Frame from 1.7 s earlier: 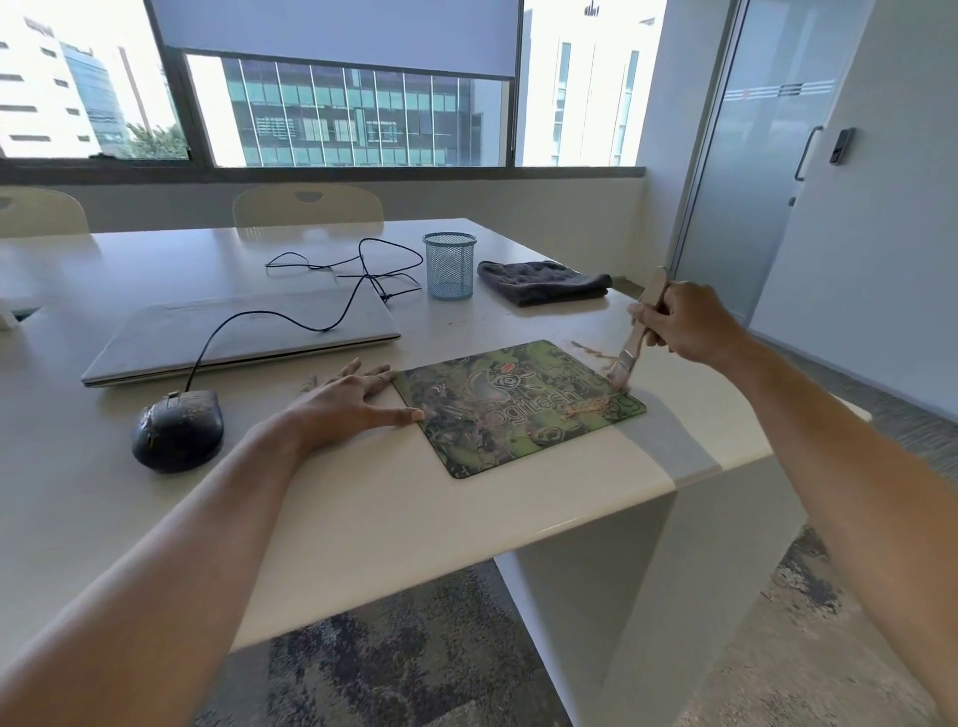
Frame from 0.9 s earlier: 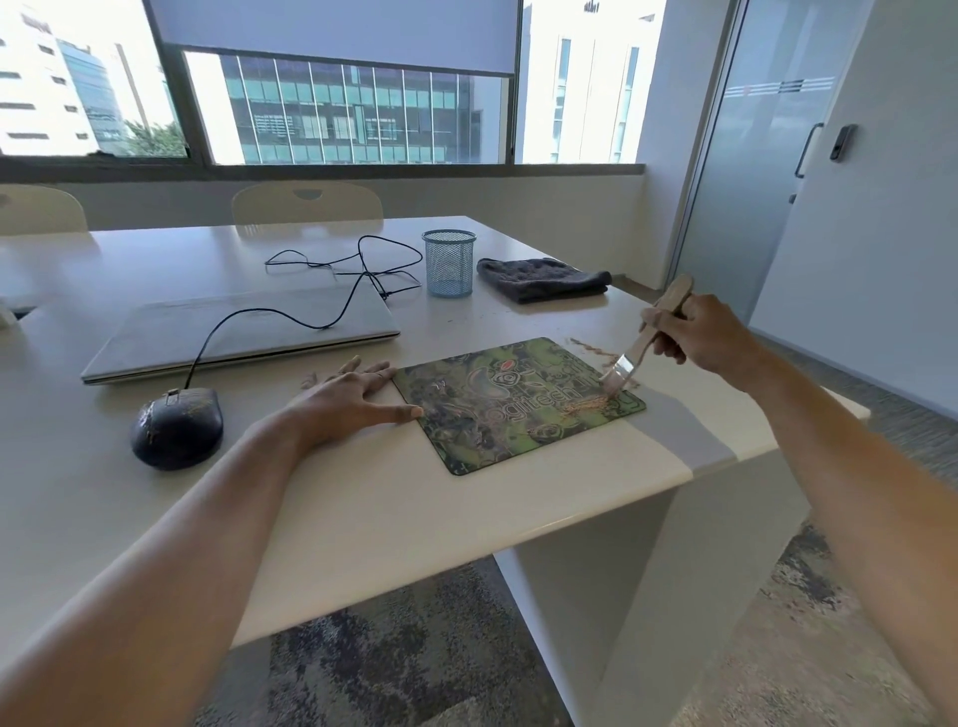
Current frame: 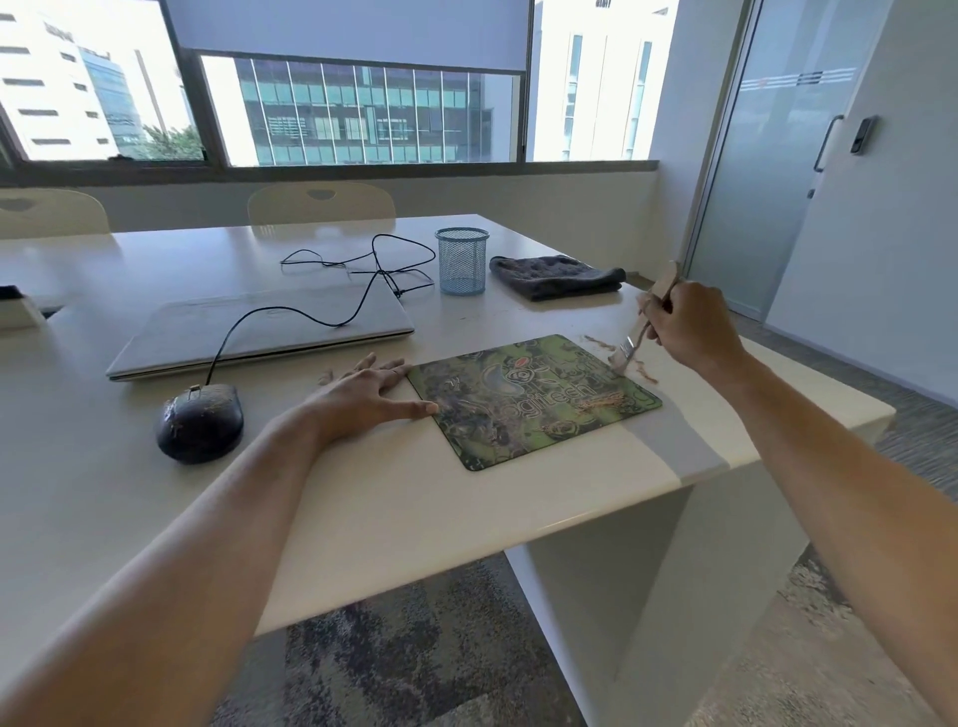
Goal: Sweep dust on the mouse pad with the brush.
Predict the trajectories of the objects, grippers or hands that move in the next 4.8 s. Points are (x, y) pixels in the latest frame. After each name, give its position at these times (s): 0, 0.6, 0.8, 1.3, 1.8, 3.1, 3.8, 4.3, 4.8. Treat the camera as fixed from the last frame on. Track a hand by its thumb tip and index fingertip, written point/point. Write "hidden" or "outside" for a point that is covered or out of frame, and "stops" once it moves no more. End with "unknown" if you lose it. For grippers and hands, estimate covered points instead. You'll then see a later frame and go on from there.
wooden-handled paintbrush: (644, 319) (568, 359) (621, 345) (564, 362) (621, 340) (628, 354) (604, 367) (699, 342) (571, 342)
right hand: (643, 288)/(653, 315) (563, 334)/(571, 361) (617, 325)/(620, 346) (557, 339)/(564, 364) (611, 315)/(616, 345) (617, 334)/(620, 356) (602, 337)/(612, 370) (691, 322)/(702, 351) (567, 319)/(570, 346)

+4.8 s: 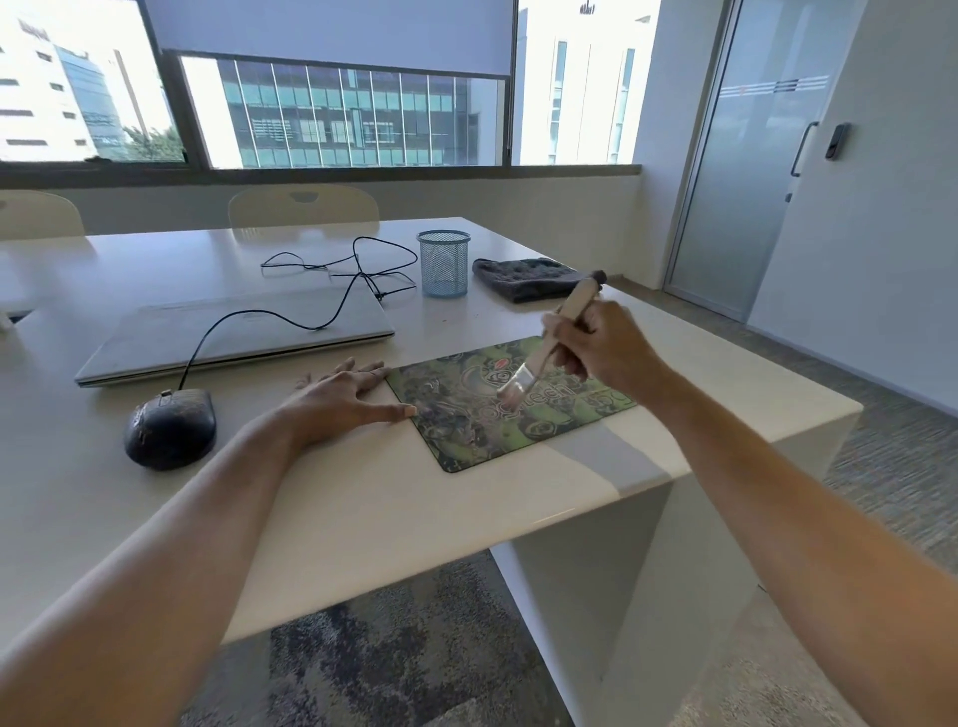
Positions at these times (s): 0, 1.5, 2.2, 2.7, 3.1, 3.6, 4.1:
wooden-handled paintbrush: (548, 343) (654, 329) (563, 374) (650, 341) (539, 380) (660, 355) (640, 343)
right hand: (544, 320)/(547, 347) (649, 304)/(652, 326) (555, 345)/(562, 374) (643, 315)/(645, 342) (530, 353)/(542, 382) (655, 331)/(658, 360) (636, 318)/(638, 345)

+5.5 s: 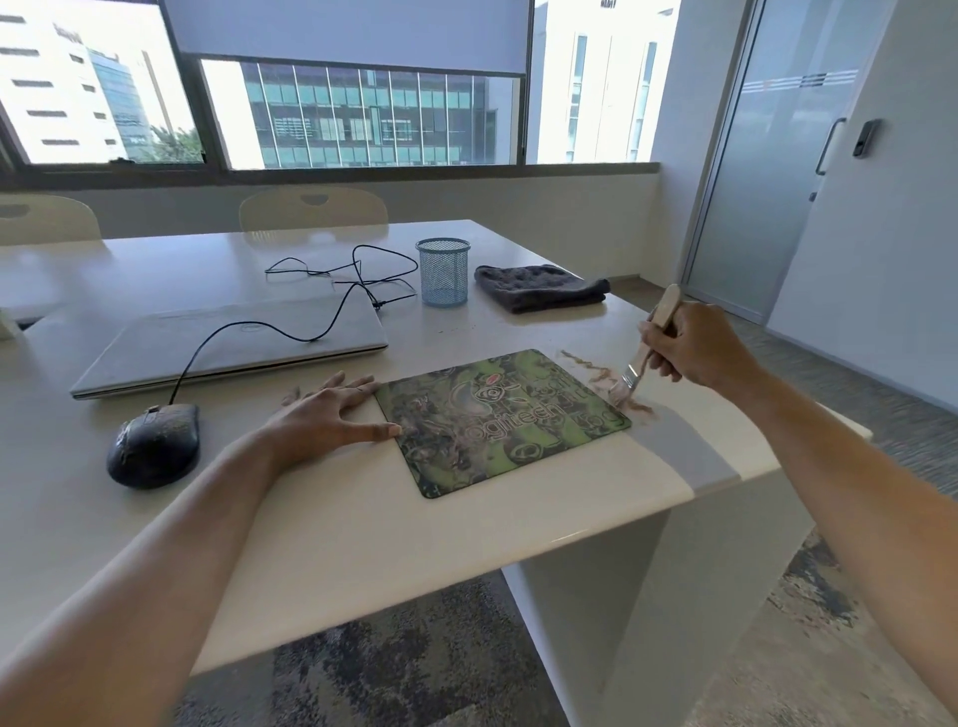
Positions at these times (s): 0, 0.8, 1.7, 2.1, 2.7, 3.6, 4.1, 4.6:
wooden-handled paintbrush: (647, 345) (551, 358) (486, 359) (573, 342) (535, 321) (573, 314) (506, 339) (553, 306)
right hand: (638, 324)/(644, 347) (542, 342)/(549, 365) (483, 336)/(487, 362) (566, 325)/(570, 344) (529, 299)/(535, 322) (562, 293)/(571, 314) (498, 325)/(506, 347) (545, 288)/(560, 309)

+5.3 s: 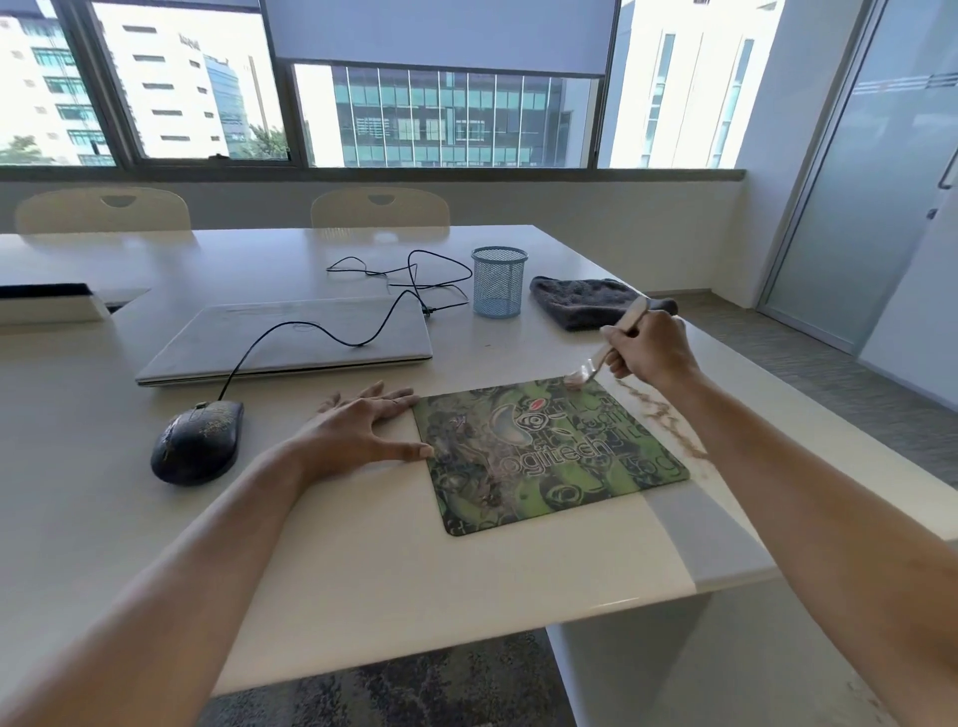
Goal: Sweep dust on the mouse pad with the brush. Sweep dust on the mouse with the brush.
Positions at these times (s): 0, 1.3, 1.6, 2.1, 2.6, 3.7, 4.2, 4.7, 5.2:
wooden-handled paintbrush: (609, 343) (647, 352) (634, 361) (658, 367) (478, 351) (283, 358) (292, 345) (275, 347) (293, 350)
black wired computer mouse: (198, 442) (198, 442) (198, 442) (198, 442) (198, 442) (225, 444) (224, 446) (232, 445) (234, 445)
left hand: (432, 456)/(426, 389) (433, 457)/(427, 391) (434, 458)/(426, 391) (434, 458)/(416, 389) (348, 415)/(354, 345) (187, 487)/(218, 361) (190, 487)/(219, 362) (192, 488)/(229, 366) (194, 487)/(231, 368)
right hand: (605, 328)/(610, 346) (646, 329)/(644, 357) (631, 340)/(630, 363) (657, 342)/(654, 359) (472, 326)/(474, 341) (280, 330)/(278, 354) (286, 321)/(286, 344) (271, 322)/(269, 344) (281, 326)/(283, 350)

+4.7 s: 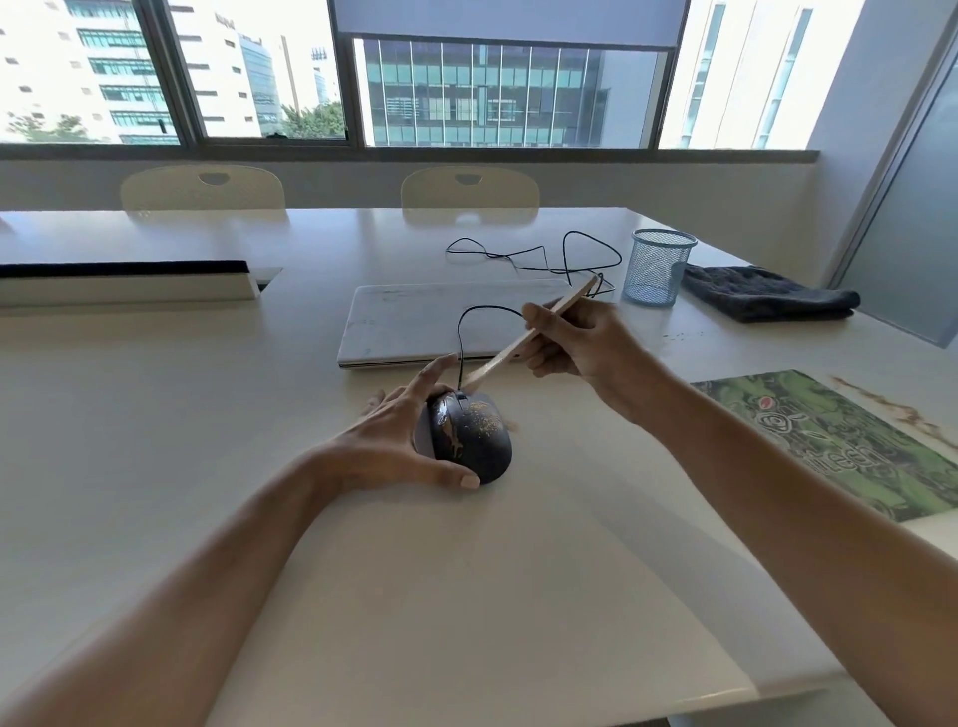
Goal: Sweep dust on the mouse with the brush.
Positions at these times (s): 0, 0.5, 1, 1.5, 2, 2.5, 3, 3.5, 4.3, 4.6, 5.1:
wooden-handled paintbrush: (530, 334) (556, 337) (565, 356) (552, 369) (573, 379) (583, 408) (590, 376) (551, 346) (556, 354) (574, 367) (641, 383)
left hand: (473, 484)/(457, 352) (474, 482)/(459, 354) (475, 482)/(459, 355) (474, 482)/(459, 357) (473, 483)/(460, 358) (474, 484)/(459, 359) (474, 484)/(456, 359) (474, 484)/(456, 358) (473, 480)/(457, 357) (476, 483)/(460, 358) (489, 429)/(455, 332)
right hand: (522, 307)/(527, 331) (538, 311)/(549, 337) (549, 335)/(554, 360) (542, 345)/(544, 366) (562, 358)/(564, 375) (566, 396)/(571, 405) (564, 368)/(577, 374) (549, 331)/(548, 347) (555, 343)/(552, 358) (569, 354)/(571, 372) (630, 366)/(634, 375)

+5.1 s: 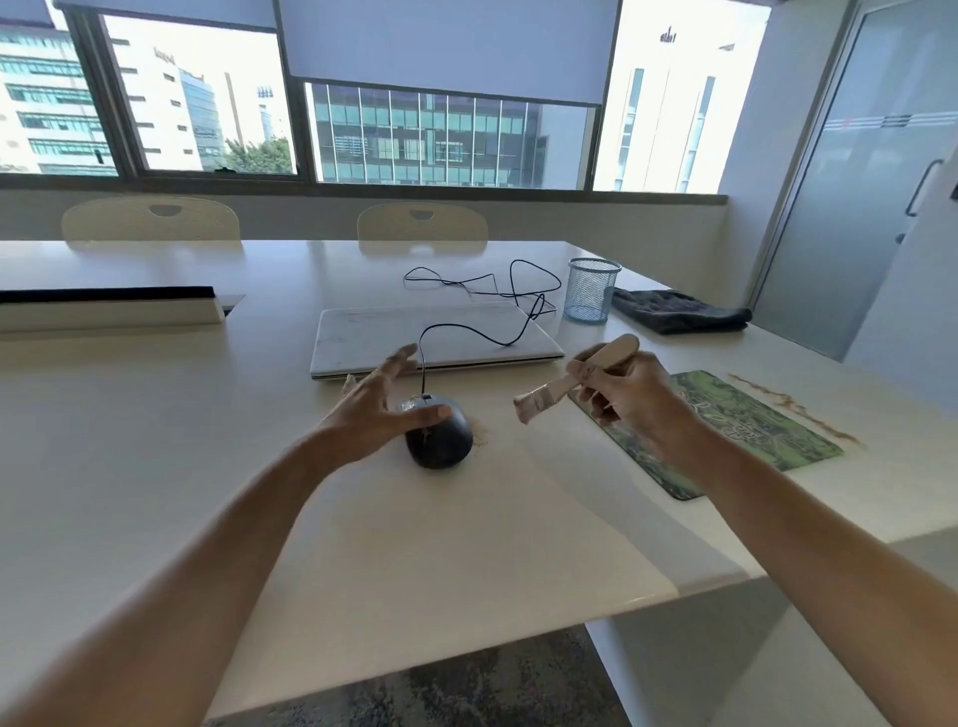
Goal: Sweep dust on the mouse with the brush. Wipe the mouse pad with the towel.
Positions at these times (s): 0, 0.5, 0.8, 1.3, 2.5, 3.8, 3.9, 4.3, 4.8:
wooden-handled paintbrush: (576, 378) (617, 360) (646, 353) (647, 231) (591, 282) stops
dark grey towel: (678, 310) (678, 310) (678, 310) (678, 310) (675, 322) (685, 301) (689, 306) (700, 400) (692, 412)
left hand: (454, 413)/(420, 341) (590, 404)/(570, 359) (610, 384)/(586, 368) (596, 355)/(564, 332) (592, 358)/(562, 333) (577, 362)/(563, 350) (577, 369)/(564, 356) (579, 386)/(565, 372) (585, 397)/(565, 375)
right hand: (566, 362)/(569, 369) (597, 347)/(592, 359) (645, 350)/(656, 335) (652, 233)/(648, 236) (662, 308)/(670, 314) (696, 260)/(693, 268) (707, 264)/(717, 276) (712, 364)/(706, 385) (659, 405)/(678, 383)

